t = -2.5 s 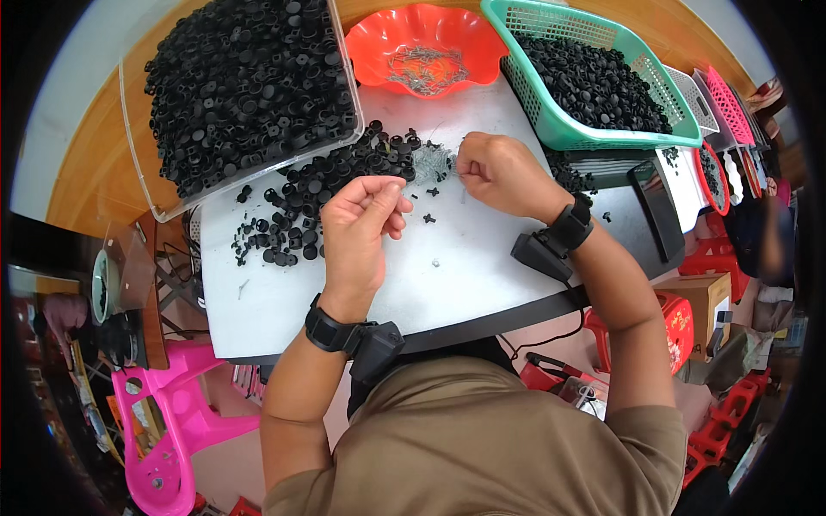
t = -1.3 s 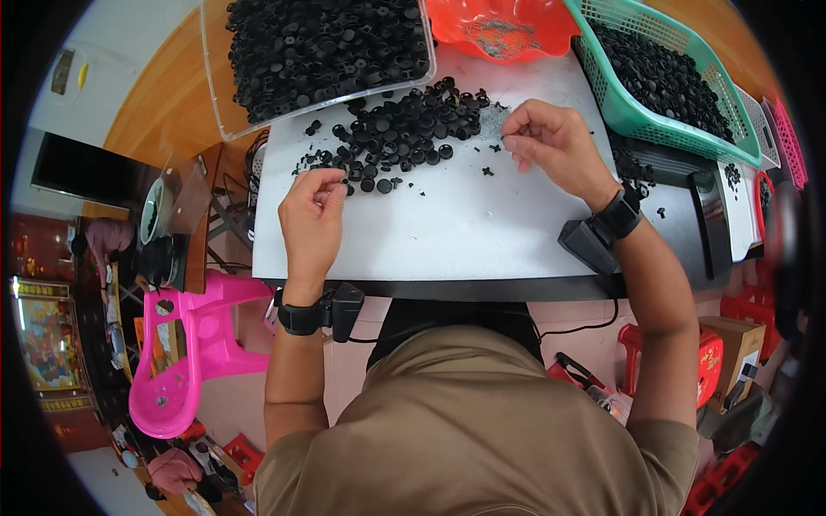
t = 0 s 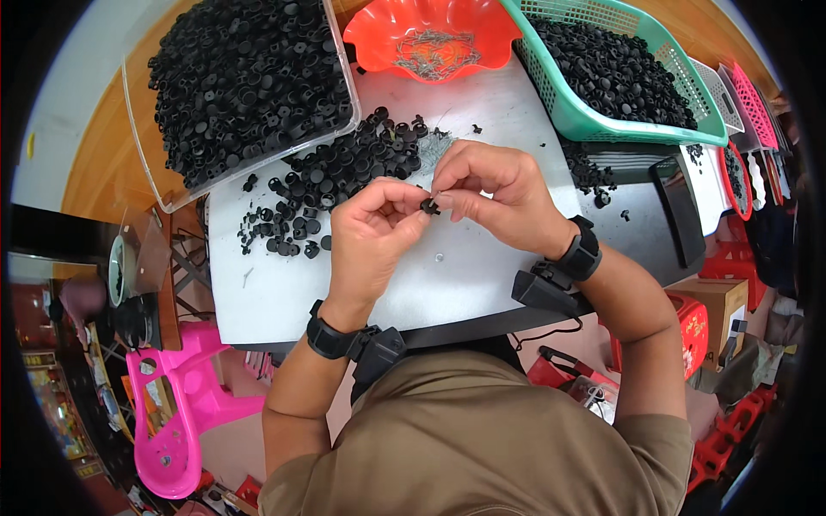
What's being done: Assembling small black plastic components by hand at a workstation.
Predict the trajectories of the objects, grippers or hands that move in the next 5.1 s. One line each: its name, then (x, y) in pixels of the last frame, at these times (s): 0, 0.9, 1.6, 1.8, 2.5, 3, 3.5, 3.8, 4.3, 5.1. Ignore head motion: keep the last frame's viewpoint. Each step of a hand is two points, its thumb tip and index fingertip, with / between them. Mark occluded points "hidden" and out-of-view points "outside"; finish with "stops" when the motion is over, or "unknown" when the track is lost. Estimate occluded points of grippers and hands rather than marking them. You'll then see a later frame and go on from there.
small black plastic plunger: (430, 206) (429, 207) (425, 205) (425, 205) (441, 192) (436, 188) (441, 189) (460, 176) (452, 184) (434, 193)
round black plastic housing: hidden hidden hidden hidden hidden (331, 238) (408, 199) (426, 183) (417, 187) (424, 193)
small metal spring: (435, 197) (432, 198) hidden hidden (437, 193) (442, 187) (448, 182) (451, 179) (439, 183) hidden
left hand: (426, 221)/(424, 194) (426, 219)/(426, 196) (424, 216)/(422, 196) (425, 216)/(423, 196) (406, 220)/(397, 216) (335, 248)/(325, 231) (408, 206)/(409, 179) (423, 193)/(431, 165) (411, 198)/(424, 169) (420, 205)/(424, 178)
right hand: (444, 201)/(446, 195) (444, 199)/(449, 190) (443, 204)/(446, 199) (442, 206)/(444, 198) (444, 204)/(438, 185) (441, 195)/(432, 179) (448, 197)/(441, 181) (471, 180)/(460, 167) (461, 186)/(455, 174) (441, 196)/(445, 190)

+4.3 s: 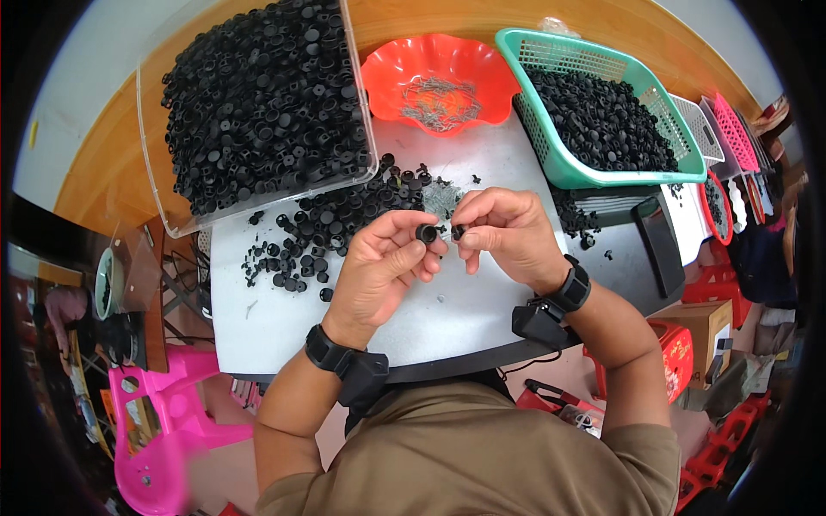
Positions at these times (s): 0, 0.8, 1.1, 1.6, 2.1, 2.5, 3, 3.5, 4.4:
small black plastic plunger: (458, 232) (442, 240) (442, 238) (441, 237) (443, 239) (444, 250) hidden hidden hidden
round black plastic housing: (426, 233) (432, 239) (431, 237) (435, 237) (438, 240) (439, 250) (440, 239) hidden hidden
left hand: (421, 243)/(432, 217) (428, 251)/(432, 225) (419, 242)/(432, 222) (425, 242)/(434, 220) (430, 244)/(441, 222) (432, 253)/(443, 233) (429, 242)/(444, 225) (326, 253)/(338, 235) (298, 300)/(287, 281)
right hand: (467, 234)/(461, 223) (448, 243)/(452, 237) (449, 241)/(449, 236) (454, 240)/(452, 233) (452, 243)/(452, 235) (453, 248)/(455, 238) (455, 245)/(457, 231) (573, 135)/(569, 119) (485, 241)/(485, 240)

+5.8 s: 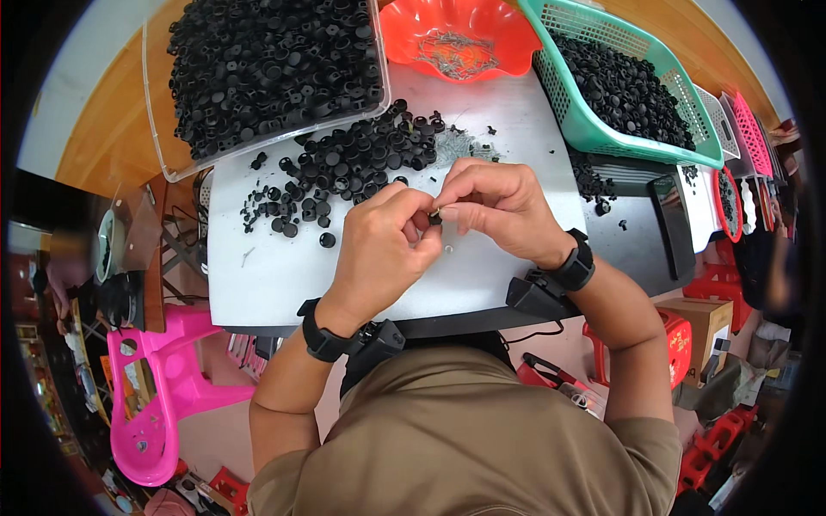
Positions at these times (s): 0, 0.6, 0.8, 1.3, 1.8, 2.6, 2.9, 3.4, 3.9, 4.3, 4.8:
small black plastic plunger: (435, 218) (438, 211) (436, 203) (447, 206) (458, 194) (476, 160) (479, 166) (473, 169) (471, 171) (464, 175) (464, 175)
small metal spring: (436, 210) (433, 204) (432, 202) hidden hidden (466, 167) (467, 173) (461, 175) (459, 171) hidden hidden
left hand: (433, 229)/(433, 214) (433, 218)/(438, 205) (437, 217)/(437, 195) (438, 216)/(437, 209) (324, 235)/(312, 221) (448, 179)/(457, 153) (449, 178)/(455, 149) (447, 187)/(451, 150) (436, 183)/(441, 153) (444, 190)/(447, 156) (440, 187)/(447, 156)
right hand: (449, 213)/(445, 211) (450, 211)/(453, 209) (456, 198)/(445, 195) (460, 207)/(444, 200) (468, 203)/(459, 188) (483, 168)/(474, 158) (490, 170)/(478, 156) (485, 177)/(474, 158) (479, 179)/(477, 164) (468, 186)/(467, 171) (469, 182)/(467, 170)

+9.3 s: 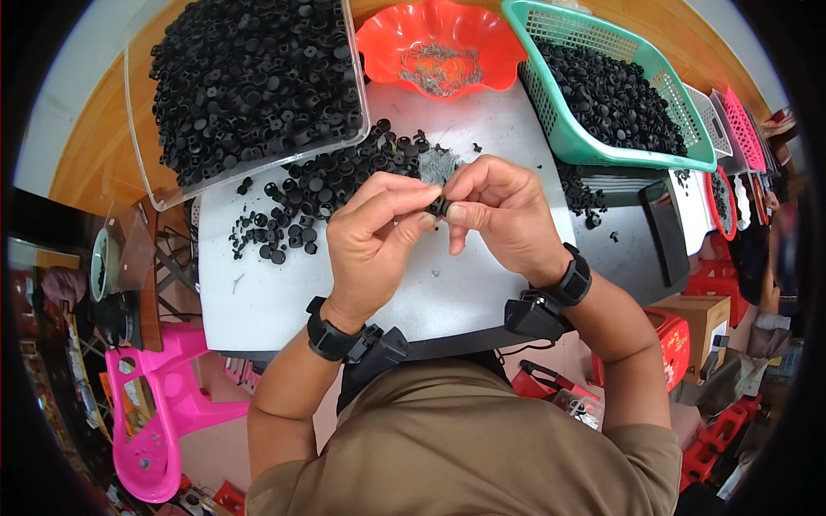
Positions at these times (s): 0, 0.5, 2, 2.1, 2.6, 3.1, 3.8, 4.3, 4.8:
left hand: (429, 215)/(437, 193) (430, 217)/(434, 191) (344, 206)/(355, 186) (328, 235)/(331, 221) (342, 264)/(340, 243) (344, 246)/(338, 226) (351, 235)/(350, 214) (411, 217)/(408, 196) (422, 214)/(416, 199)
right hand: (452, 210)/(453, 200) (446, 208)/(454, 200) (605, 97)/(607, 81) (604, 106)/(609, 89) (454, 188)/(451, 185) (467, 175)/(466, 170) (449, 194)/(447, 190) (438, 207)/(424, 192) (442, 205)/(433, 194)

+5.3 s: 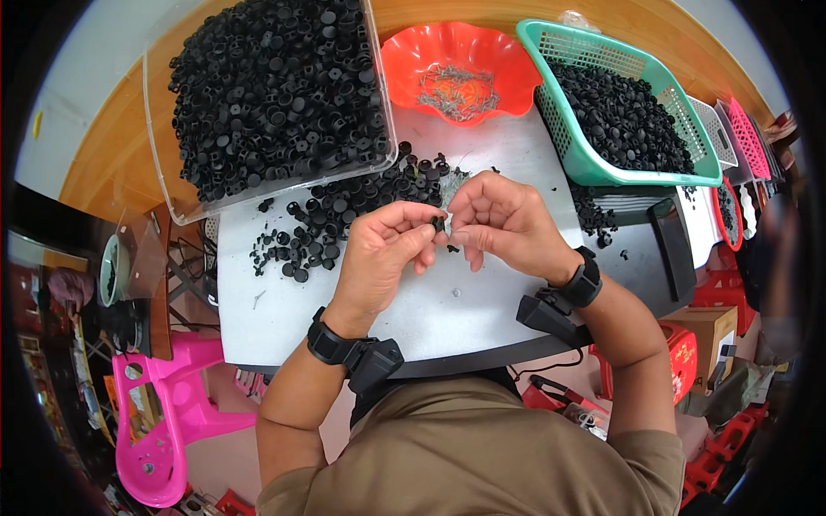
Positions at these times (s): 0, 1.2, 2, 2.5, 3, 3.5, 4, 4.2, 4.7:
small black plastic plunger: (439, 223) (452, 224) (471, 187) (467, 203) (462, 219) (461, 222) (453, 225) stops
round black plastic housing: hidden hidden (414, 225) (436, 224) (447, 220) (436, 221) stops
left hand: (428, 228)/(441, 214) (434, 230)/(449, 224) (414, 227)/(419, 215) (433, 239)/(432, 221) (440, 231)/(441, 205) (425, 230)/(434, 202) (433, 236)/(438, 205) stops
right hand: (460, 234)/(454, 210) (456, 237)/(452, 217) (469, 201)/(466, 185) (464, 221)/(472, 206) (462, 227)/(466, 214) (463, 231)/(463, 215) (459, 235)/(456, 223) stops

